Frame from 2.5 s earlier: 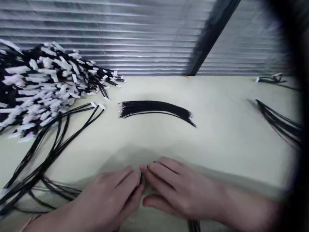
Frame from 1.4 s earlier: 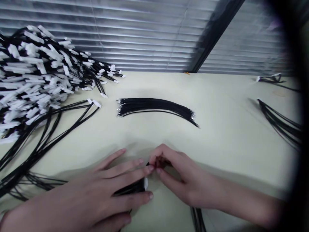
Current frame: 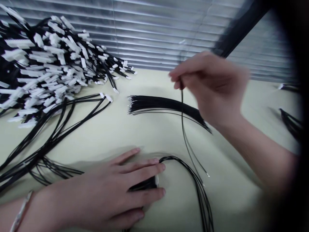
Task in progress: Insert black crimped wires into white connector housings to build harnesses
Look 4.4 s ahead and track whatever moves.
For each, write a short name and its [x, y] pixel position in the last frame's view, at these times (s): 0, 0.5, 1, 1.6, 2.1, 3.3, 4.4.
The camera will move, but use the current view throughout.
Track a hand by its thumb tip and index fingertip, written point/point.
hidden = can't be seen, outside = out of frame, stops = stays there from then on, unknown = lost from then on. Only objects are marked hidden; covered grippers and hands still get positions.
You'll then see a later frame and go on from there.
pair of black crimped wires: [185, 134] [228, 130] [214, 184] [202, 199] [182, 207] [191, 199] [198, 198]
left hand: [140, 205]/[164, 195] [141, 206]/[164, 195] [144, 205]/[165, 193] [142, 206]/[163, 190] [146, 207]/[167, 192] [146, 207]/[167, 194] [147, 204]/[168, 192]
right hand: [186, 76]/[170, 80] [193, 121]/[181, 122] [173, 170]/[165, 171] [173, 180]/[161, 172] [179, 181]/[166, 178] [169, 174]/[160, 178] [178, 181]/[165, 173]

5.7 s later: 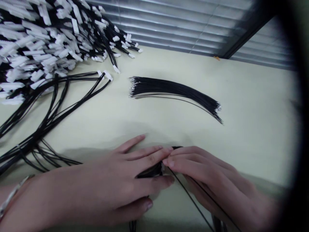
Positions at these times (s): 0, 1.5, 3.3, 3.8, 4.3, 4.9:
black wire harness with white connector: [163, 168] [159, 176] [159, 173] [163, 170] stops
pair of black crimped wires: [200, 200] [215, 145] [210, 136] [199, 124] stops
pair of black crimped wires: hidden hidden hidden [256, 192] [235, 203] [174, 167]
left hand: [150, 198]/[173, 183] [156, 208]/[178, 168] [154, 207]/[172, 166] [154, 204]/[173, 163] [155, 204]/[172, 161] [153, 202]/[170, 160]
right hand: [184, 175]/[167, 164] [226, 74]/[220, 63] [292, 136]/[277, 153] [180, 164]/[174, 164] [187, 171]/[174, 166] [203, 182]/[177, 169]

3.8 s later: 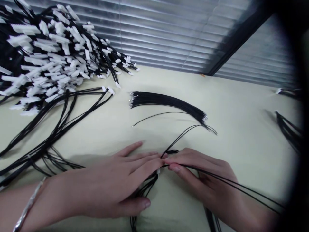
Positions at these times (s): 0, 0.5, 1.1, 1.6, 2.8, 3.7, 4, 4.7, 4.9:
pair of black crimped wires: [186, 131] [186, 131] [185, 132] [184, 130] [186, 135] [180, 130] [178, 128] [182, 130] [182, 131]
pair of black crimped wires: [225, 180] [212, 192] [167, 167] [168, 171] [204, 208] [203, 201] [204, 197] [210, 195] [209, 200]
left hand: [151, 202]/[167, 165] [152, 202]/[166, 164] [151, 201]/[165, 163] [152, 201]/[167, 162] [150, 200]/[170, 153] [150, 202]/[165, 160] [149, 199]/[166, 157] [148, 197]/[167, 149] [147, 195]/[167, 149]
right hand: [172, 164]/[167, 164] [177, 170]/[167, 166] [189, 177]/[170, 169] [188, 185]/[171, 177] [178, 179]/[166, 173] [181, 179]/[160, 174] [176, 170]/[162, 170] [176, 164]/[163, 164] [176, 164]/[165, 167]

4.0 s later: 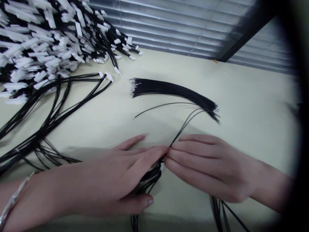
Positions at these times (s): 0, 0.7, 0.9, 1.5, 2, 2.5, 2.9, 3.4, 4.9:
pair of black crimped wires: [188, 120] [193, 123] [193, 123] [194, 123] [193, 120] [197, 122] [191, 117] [194, 119] [190, 117]
pair of black crimped wires: [223, 205] [229, 202] [229, 208] [229, 216] [227, 205] [232, 183] [219, 183] [226, 194] [227, 202]
left hand: [153, 198]/[172, 153] [150, 195]/[175, 144] [150, 193]/[174, 145] [149, 193]/[172, 149] [148, 193]/[173, 150] [151, 193]/[174, 146] [151, 191]/[172, 149] [151, 195]/[174, 150] [151, 194]/[170, 151]
right hand: [187, 170]/[167, 168] [186, 163]/[169, 161] [186, 163]/[171, 165] [184, 175]/[168, 171] [180, 165]/[171, 168] [184, 164]/[178, 164] [181, 165]/[173, 165] [181, 158]/[173, 162] [179, 160]/[170, 165]

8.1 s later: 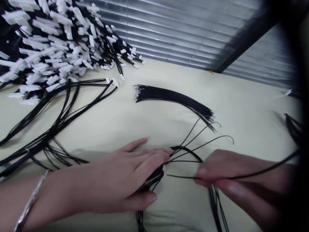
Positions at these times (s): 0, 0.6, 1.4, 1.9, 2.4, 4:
pair of black crimped wires: [203, 144] [202, 145] [202, 136] [206, 138] [200, 141] [203, 131]
single black crimped wire: [237, 177] [232, 163] [227, 181] [219, 163] [212, 149] [219, 150]
left hand: [155, 200]/[171, 155] [154, 199]/[171, 158] [158, 201]/[171, 160] [157, 196]/[176, 176] [158, 201]/[175, 173] [156, 200]/[176, 160]
right hand: [211, 182]/[200, 174] [188, 167]/[180, 163] [172, 169]/[166, 170] unknown

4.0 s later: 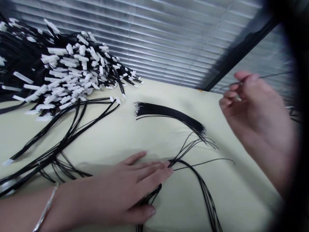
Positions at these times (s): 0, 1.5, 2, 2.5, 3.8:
black wire harness with white connector: [160, 184] [162, 182] [159, 178] stops
pair of black crimped wires: [187, 143] [175, 142] [183, 140] [180, 149] [183, 139]
pair of black crimped wires: [194, 145] [193, 150] [190, 146] [185, 153] [191, 143]
single black crimped wire: [205, 162] [199, 155] hidden hidden hidden
single black crimped wire: [268, 76] [223, 200] [203, 133] [190, 156] [194, 151]
left hand: [156, 212]/[173, 173] [157, 211]/[173, 167] [156, 209]/[173, 188] [157, 210]/[172, 186] [157, 211]/[171, 184]
right hand: [240, 83]/[231, 83] [171, 188]/[161, 181] [218, 123]/[212, 129] [153, 116]/[150, 119] unknown

